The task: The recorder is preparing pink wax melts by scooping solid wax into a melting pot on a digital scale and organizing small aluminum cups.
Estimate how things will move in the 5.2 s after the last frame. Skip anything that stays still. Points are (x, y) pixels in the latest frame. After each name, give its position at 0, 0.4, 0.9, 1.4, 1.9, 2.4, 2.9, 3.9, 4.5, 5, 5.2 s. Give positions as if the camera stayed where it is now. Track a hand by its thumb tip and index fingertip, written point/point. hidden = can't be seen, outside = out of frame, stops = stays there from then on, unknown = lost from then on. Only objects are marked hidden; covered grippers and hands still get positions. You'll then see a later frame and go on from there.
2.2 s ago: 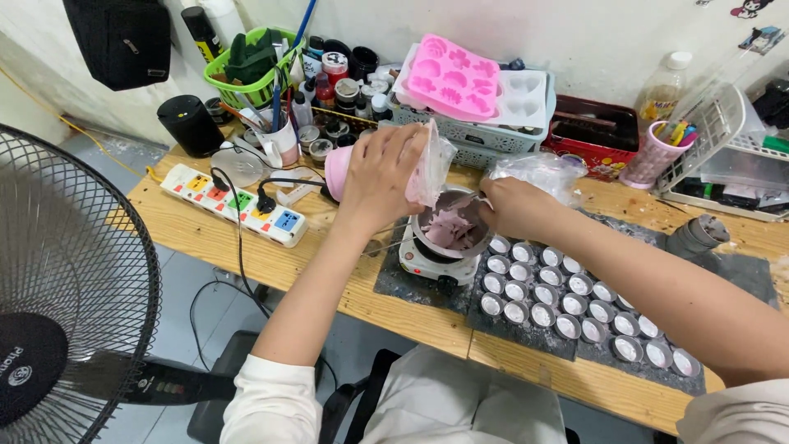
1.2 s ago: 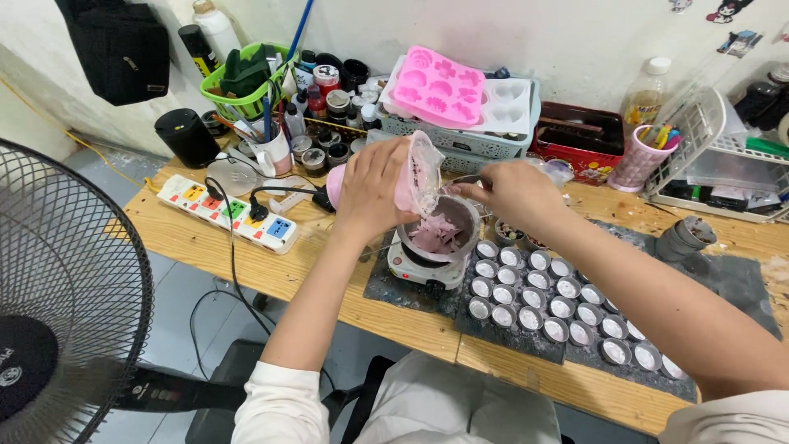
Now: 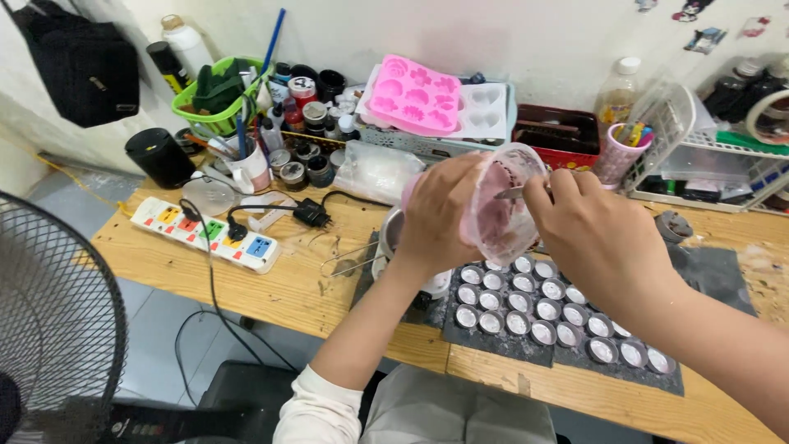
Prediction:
clear plastic cup of pink wax: (483, 202) (586, 244) (587, 265) (588, 276) (588, 285) (584, 285) (581, 268) (577, 273) (562, 258) (429, 235) (376, 228)
metal spoon: (518, 192) (628, 251) (622, 283) (611, 299) (629, 322) (632, 328) (610, 299) (611, 331) (608, 286) (536, 216) (461, 212)
left hand: (509, 233)/(481, 172) (620, 286)/(611, 223) (626, 307)/(625, 246) (622, 323)/(624, 256) (618, 338)/(635, 272) (595, 340)/(632, 279) (602, 315)/(624, 261) (595, 310)/(609, 280) (572, 304)/(551, 222) (462, 275)/(401, 197) (408, 261)/(344, 195)
right hand: (557, 218)/(545, 192) (671, 269)/(670, 258) (641, 290)/(626, 280) (606, 298)/(612, 306) (603, 303)/(600, 317) (593, 302)/(609, 339) (605, 295)/(594, 283) (578, 306)/(579, 329) (572, 264)/(595, 298) (506, 200)/(526, 236) (456, 219)/(472, 228)

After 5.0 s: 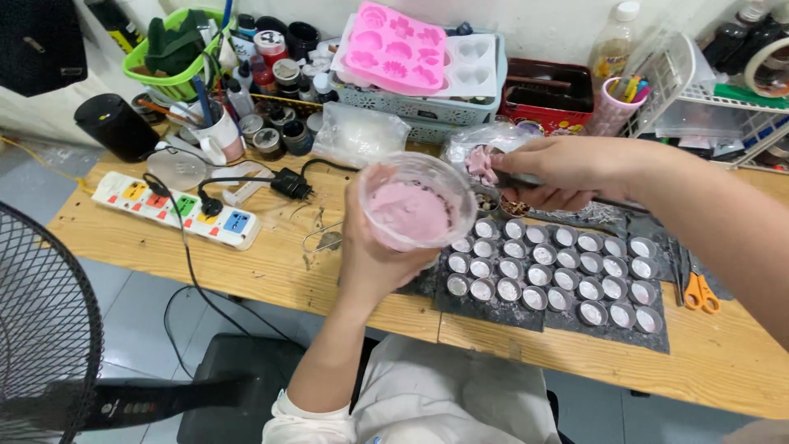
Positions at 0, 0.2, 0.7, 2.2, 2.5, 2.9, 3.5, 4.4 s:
clear plastic cup of pink wax: (411, 206) (353, 201) (326, 197) (374, 179) (385, 183) (390, 188) (367, 161) (360, 158)
metal spoon: (524, 181) (446, 179) (429, 176) (404, 151) (398, 166) (392, 169) (400, 169) (411, 136)
left hand: (447, 247)/(379, 165) (390, 235)/(315, 165) (369, 232)/(283, 159) (408, 199)/(375, 150) (410, 200)/(377, 152) (411, 199)/(375, 154) (398, 194)/(372, 125) (401, 192)/(362, 129)
right hand: (493, 165)/(514, 203) (440, 187)/(458, 195) (441, 191)/(446, 174) (422, 161)/(427, 157) (406, 172)/(415, 175) (399, 174)/(405, 172) (395, 173)/(404, 186) (430, 146)/(442, 144)

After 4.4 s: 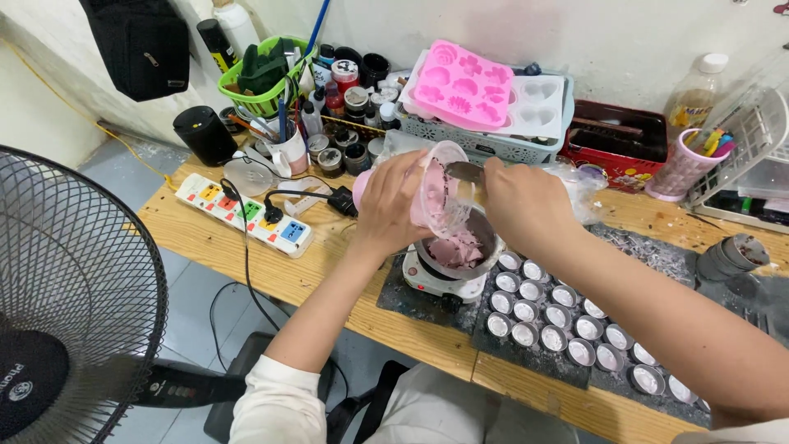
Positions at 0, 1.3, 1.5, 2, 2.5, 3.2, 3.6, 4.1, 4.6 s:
clear plastic cup of pink wax: (419, 191) (450, 195) (456, 202) (464, 206) (472, 216) (468, 224) (467, 187) (474, 196) (466, 178)
metal spoon: (470, 174) (558, 145) (486, 190) (484, 193) (482, 205) (477, 202) (488, 174) (479, 173) (457, 163)
left hand: (454, 226)/(425, 166) (463, 236)/(418, 162) (466, 234)/(421, 168) (471, 229)/(440, 176) (470, 250)/(454, 180) (457, 254)/(462, 181) (481, 216)/(444, 161) (476, 231)/(448, 162) (475, 231)/(445, 149)
right hand: (488, 185)/(500, 184) (549, 156)/(534, 166) (503, 198)/(510, 201) (491, 201)/(503, 214) (483, 208)/(497, 213) (486, 213)/(484, 206) (498, 185)/(502, 180) (490, 184)/(507, 182) (485, 178)/(482, 159)

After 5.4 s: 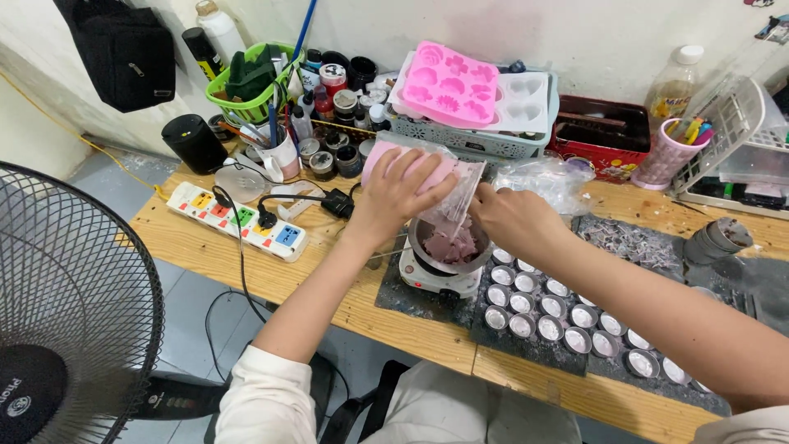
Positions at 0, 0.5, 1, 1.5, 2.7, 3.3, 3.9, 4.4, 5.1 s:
clear plastic cup of pink wax: (425, 181) (424, 193) (430, 202) (432, 207) (431, 193) (422, 185) (421, 185) (424, 186) (404, 201)
metal spoon: (473, 203) (478, 198) (469, 194) hidden hidden hidden (471, 207) (466, 216) (499, 207)
left hand: (428, 189)/(454, 172) (426, 211)/(430, 169) (433, 221)/(434, 173) (425, 204)/(446, 186) (428, 193)/(444, 175) (422, 196)/(442, 182) (421, 193)/(442, 185) (424, 205)/(427, 170) (405, 224)/(384, 175)
right hand: (493, 218)/(480, 196) (500, 206)/(505, 195) (480, 208)/(478, 198) (475, 216)/(467, 214) (464, 213)/(461, 211) (476, 218)/(472, 212) (486, 218)/(487, 209) (495, 228)/(485, 206) (512, 209)/(510, 197)

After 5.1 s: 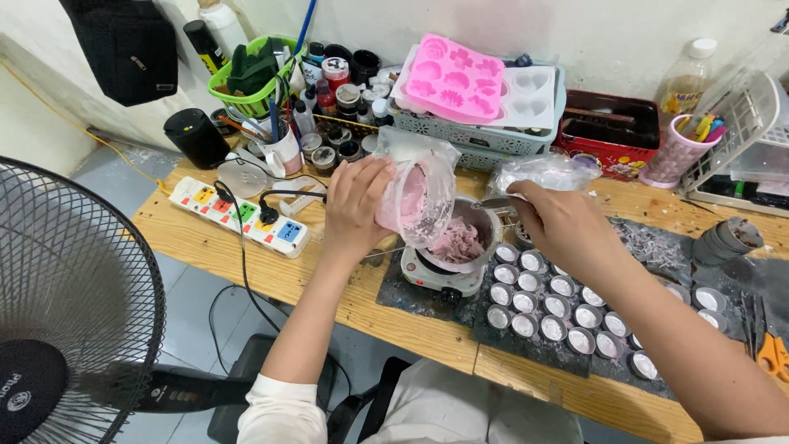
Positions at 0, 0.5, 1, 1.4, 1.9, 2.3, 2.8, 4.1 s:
clear plastic cup of pink wax: (407, 197) (415, 186) (455, 213) (496, 232) (530, 259) (578, 258) (609, 282) (592, 275)
metal spoon: (503, 203) (480, 177) (519, 196) (585, 230) (634, 229) (762, 214) (681, 270) (582, 263)
left hand: (408, 221)/(386, 171) (431, 223)/(377, 157) (460, 234)/(443, 179) (493, 264)/(470, 213) (551, 315)/(536, 248) (569, 307)/(547, 241) (634, 307)/(602, 236) (602, 293)/(580, 239)
right hand: (516, 206)/(514, 194) (495, 186)/(497, 175) (514, 207)/(499, 217) (523, 281)/(559, 254) (627, 246)/(601, 256) outside/(725, 257) (710, 268)/(661, 284) (611, 279)/(608, 268)

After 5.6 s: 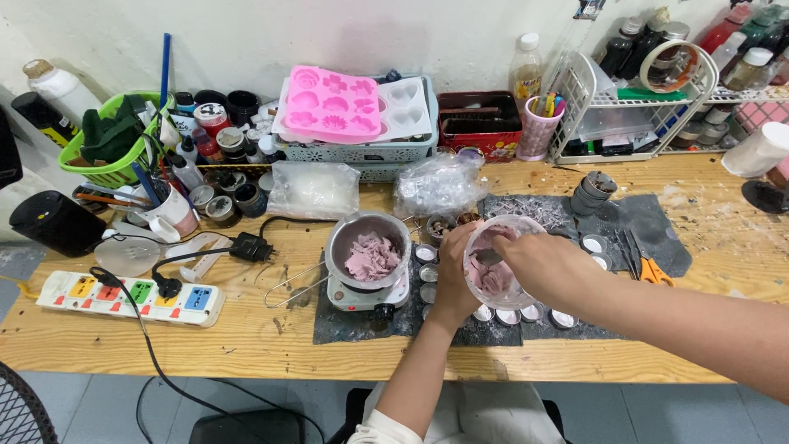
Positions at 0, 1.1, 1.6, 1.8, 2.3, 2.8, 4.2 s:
clear plastic cup of pink wax: (503, 261) (504, 261) (502, 257) (504, 259) (503, 262) (506, 266) (325, 212)
metal spoon: (491, 257) (495, 264) (515, 247) (509, 254) (508, 271) hidden (381, 212)
left hand: (503, 268)/(475, 232) (508, 271)/(486, 229) (511, 275)/(475, 230) (507, 270)/(475, 233) (504, 275)/(490, 249) (508, 274)/(492, 243) (335, 215)/(354, 185)
right hand: (522, 267)/(511, 249) (520, 275)/(511, 260) (548, 261)/(546, 250) (540, 267)/(541, 257) (535, 288)/(533, 287) (525, 293)/(524, 289) (395, 233)/(377, 220)

